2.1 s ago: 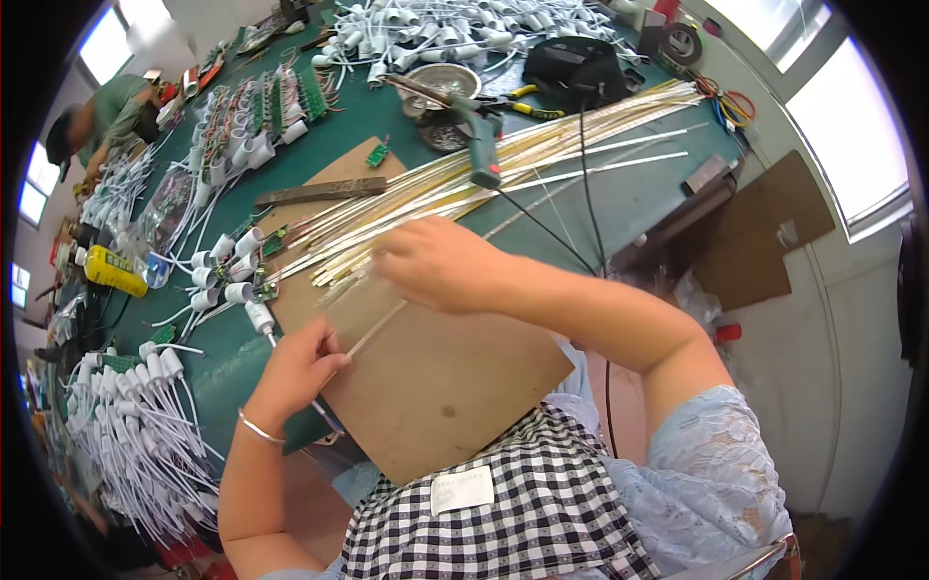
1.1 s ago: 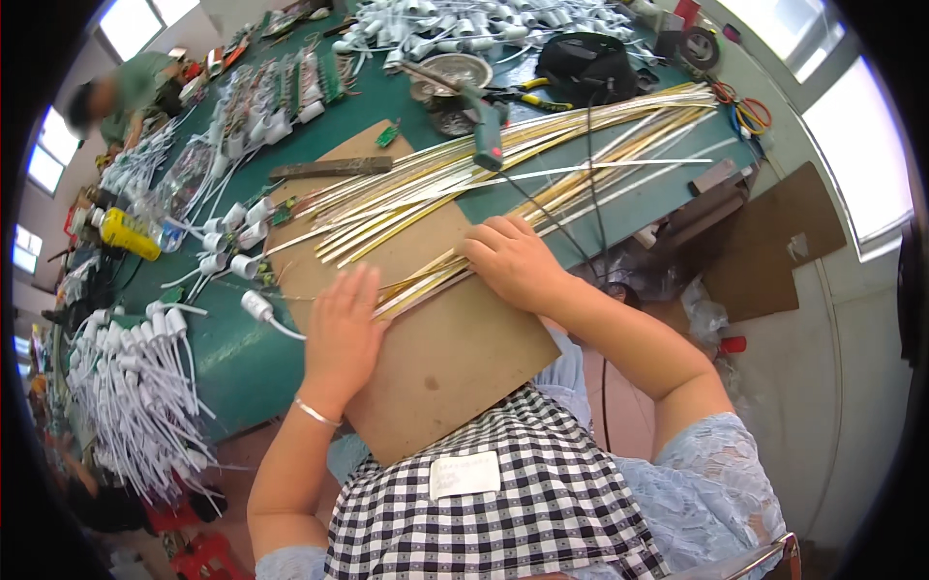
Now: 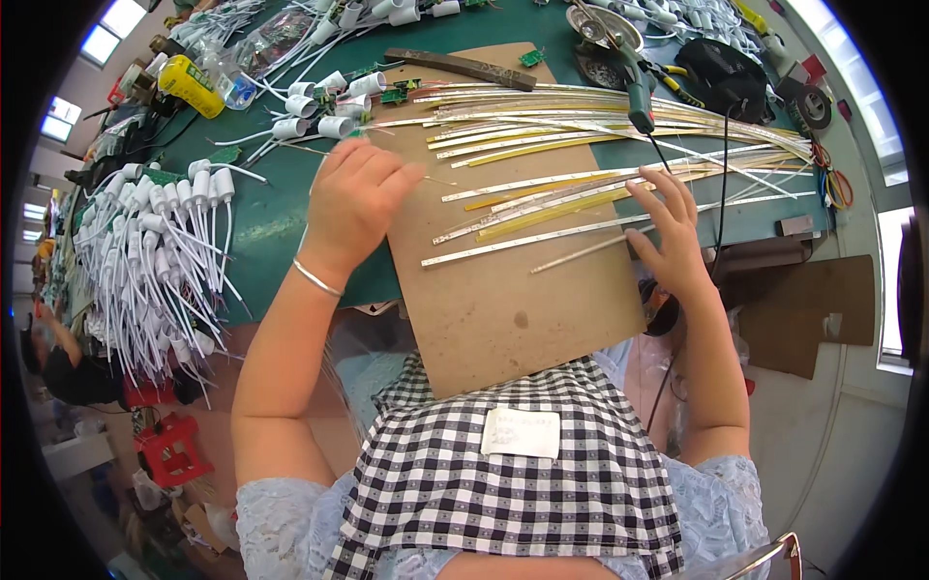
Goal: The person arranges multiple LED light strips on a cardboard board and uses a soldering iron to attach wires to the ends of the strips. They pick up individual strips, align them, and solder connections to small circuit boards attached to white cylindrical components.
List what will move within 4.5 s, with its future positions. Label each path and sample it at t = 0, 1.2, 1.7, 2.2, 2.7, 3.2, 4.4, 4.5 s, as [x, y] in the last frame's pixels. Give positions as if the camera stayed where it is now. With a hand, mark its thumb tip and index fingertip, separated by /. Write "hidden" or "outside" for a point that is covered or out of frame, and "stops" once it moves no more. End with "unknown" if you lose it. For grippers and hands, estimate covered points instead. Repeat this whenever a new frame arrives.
white LED strip: [627, 236] [566, 251] [608, 263] [607, 274] [587, 286] [587, 281] [576, 279] [575, 281]
white LED strip: hidden [611, 252] [611, 252] [621, 253] [581, 283] [583, 279] hidden hidden
white LED strip: [581, 229] [581, 229] [581, 229] [581, 229] [581, 229] [574, 269] [543, 271] [543, 272]
left hand: [400, 181]/[416, 168] [367, 289]/[347, 211] [455, 361]/[466, 315] [450, 358]/[457, 339] [474, 342]/[479, 330] [467, 340]/[472, 327] [489, 333]/[492, 316] [489, 334]/[492, 316]
right hand: [632, 228]/[629, 189] [622, 248]/[600, 231] [638, 260]/[633, 243] [636, 250]/[640, 244] [564, 281]/[567, 270] [597, 271]/[592, 262] [572, 271]/[559, 261] [573, 274]/[560, 264]

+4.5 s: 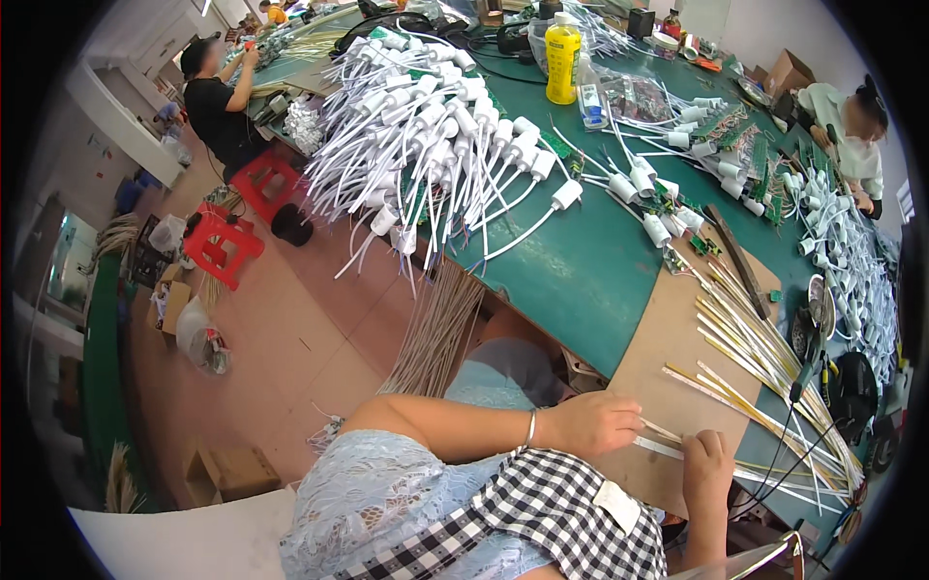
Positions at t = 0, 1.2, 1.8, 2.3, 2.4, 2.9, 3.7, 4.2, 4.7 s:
white LED strip: [690, 458] [672, 452] [671, 453] [700, 463] stops
white LED strip: hidden [670, 449] [672, 450] [703, 456] stops
white LED strip: [675, 436] [678, 433] [685, 434] [717, 445] stops
left hand: [619, 446]/[632, 437] [606, 438]/[626, 432] [609, 438]/[624, 435] [620, 459]/[662, 409] [616, 463]/[659, 411] [609, 468]/[651, 414] unknown
right hand: [689, 453]/[689, 440] [669, 447]/[677, 436] [658, 462]/[677, 439] [654, 461]/[682, 436] [656, 457]/[685, 431] [697, 417]/[703, 410] [706, 406]/[712, 401] [725, 390]/[728, 380] [677, 420]/[678, 412]

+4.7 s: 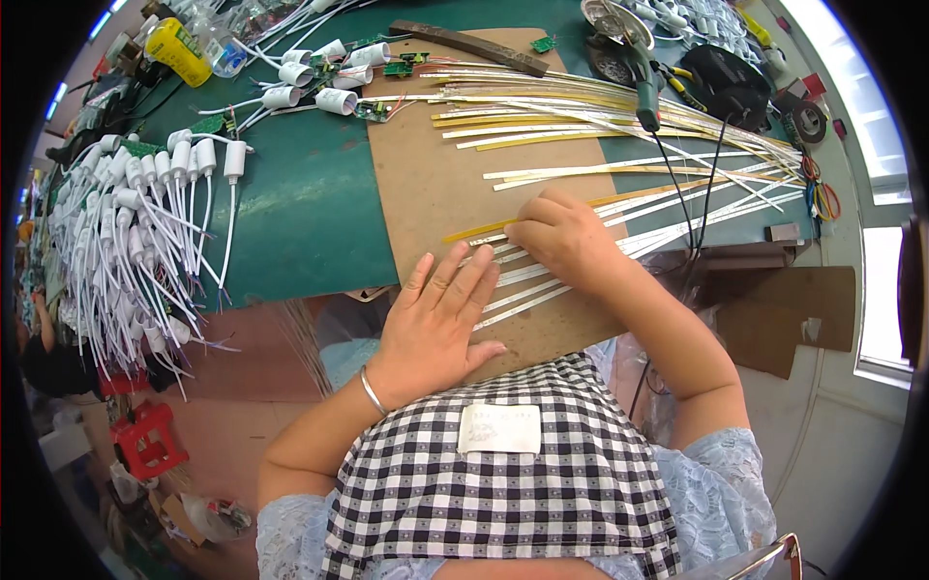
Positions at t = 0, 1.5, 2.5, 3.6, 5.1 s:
white LED strip with yellow back: [566, 210] [560, 229] stops
white LED strip with yellow back: [595, 168] [575, 187] [553, 207] [556, 216] [556, 216]
left hand: [496, 350]/[490, 268] [498, 348]/[488, 267] [500, 346]/[491, 269] [482, 341]/[447, 254] [490, 314]/[471, 240]
right hand: [524, 248]/[517, 241] [542, 194]/[545, 185] [527, 195]/[528, 190] [495, 289]/[493, 221] [492, 314]/[500, 256]

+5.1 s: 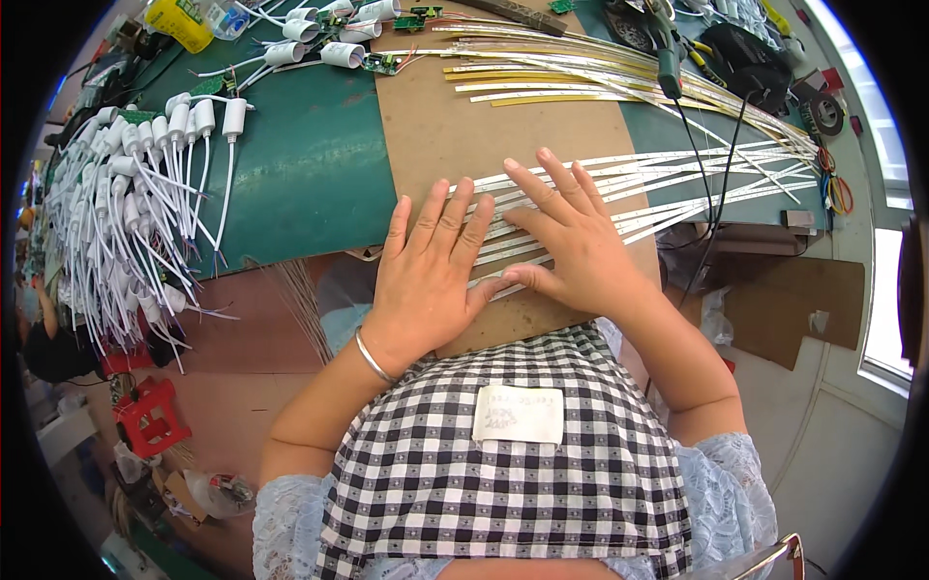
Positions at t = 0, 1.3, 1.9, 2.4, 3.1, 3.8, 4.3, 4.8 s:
dark flat metal bar: [511, 10] [567, 132] [534, 220] stops
white LED strip: [588, 71] [588, 71] [588, 71] [602, 68] [606, 87] [577, 142] [587, 170] [578, 152]
left hand: [501, 277]/[484, 198] [490, 282]/[480, 201] [487, 285]/[470, 208] [497, 291]/[483, 212] [396, 81]/[403, 51] [428, 143]/[442, 111] [449, 166]/[461, 150] [362, 56]/[368, 44]
right hand: [504, 277]/[513, 216] [582, 192]/[595, 169] [629, 145]/[628, 126] [611, 86]/[595, 62] [653, 128]/[649, 106] [637, 141]/[624, 134] [606, 130]/[596, 122] [653, 37]/[682, 58]

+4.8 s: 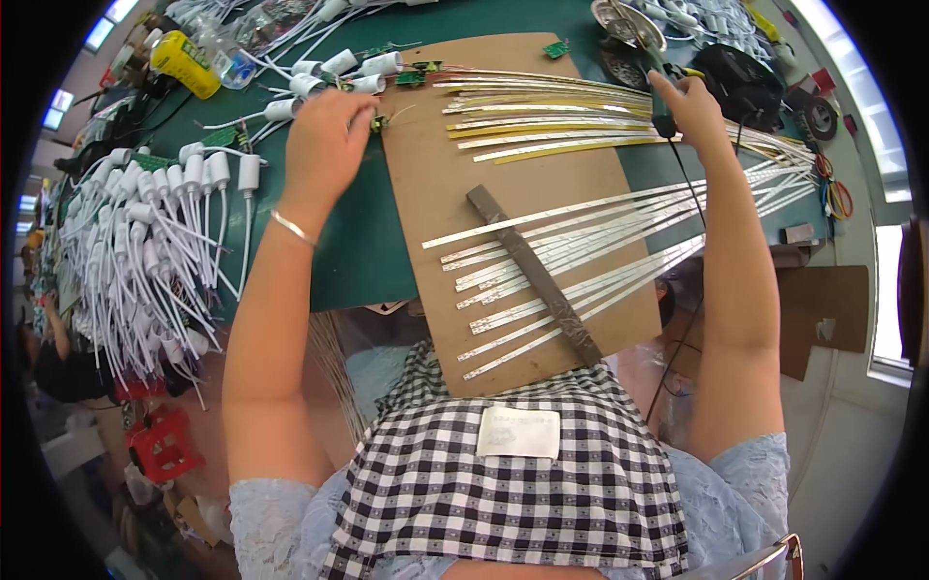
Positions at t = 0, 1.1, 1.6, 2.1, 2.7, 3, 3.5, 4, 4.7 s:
green soldering gun: [662, 83] [881, 269] [784, 295] [674, 359] [595, 313] [579, 333] [641, 392] [647, 413] [635, 415]
white socket with cable and circuit board: [248, 173] hidden [219, 195] [405, 429] [474, 396] [464, 412] [309, 381] [382, 366] [403, 373]
white socket with wired driver board: [337, 112] [325, 245] stops
left hand: [370, 113]/[374, 101] [293, 130]/[266, 118] [228, 145]/[232, 121] [442, 404]/[453, 382] [502, 404]/[506, 366] [500, 428]/[506, 388] [426, 399]/[440, 388] [452, 389]/[456, 379] [458, 387]/[458, 380]
right hand: [647, 74]/[676, 89] [865, 243]/[862, 239] [746, 327]/[745, 278] [623, 398]/[612, 347] [528, 382]/[531, 348] [517, 391]/[521, 373] [566, 405]/[566, 387] [607, 431]/[601, 413] [602, 430]/[591, 407]

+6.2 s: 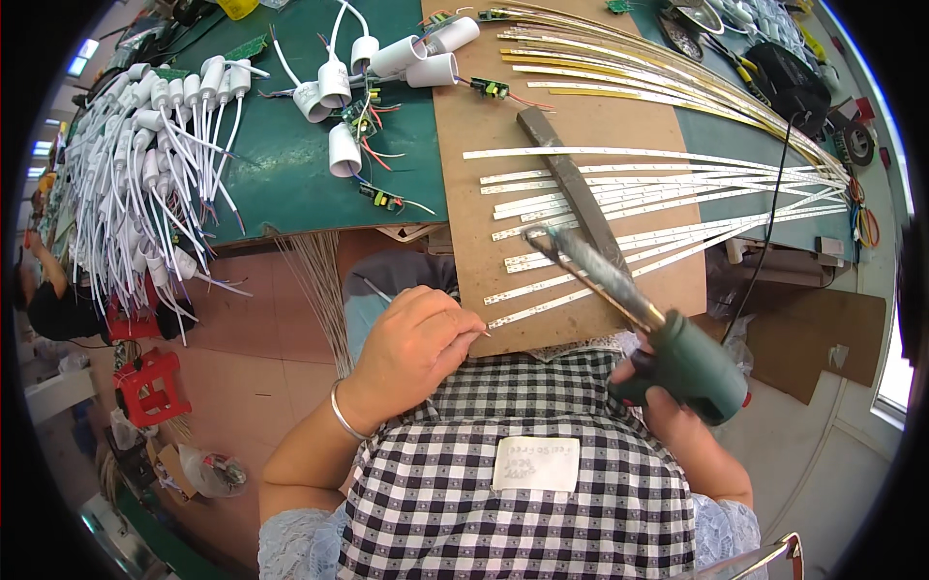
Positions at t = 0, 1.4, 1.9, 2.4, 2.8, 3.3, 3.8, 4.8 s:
green soldering gun: [695, 365] [605, 302] [630, 308] [667, 395] [653, 395] [687, 361] [623, 289] [619, 291]
white socket with cable and circuit board: [414, 316] [436, 332] [446, 328] [452, 329] [453, 328] [453, 329] [451, 330] [431, 342]
white LED strip: [639, 270] [640, 270] [644, 267] [639, 270] [639, 270] [639, 270] [662, 263] [656, 264]
right hand: [636, 392]/[629, 346] [551, 353]/[552, 265] [568, 357]/[567, 273] [629, 407]/[626, 383] [616, 410]/[624, 371] [639, 391]/[621, 337] [576, 340]/[558, 268] [579, 340]/[554, 266]

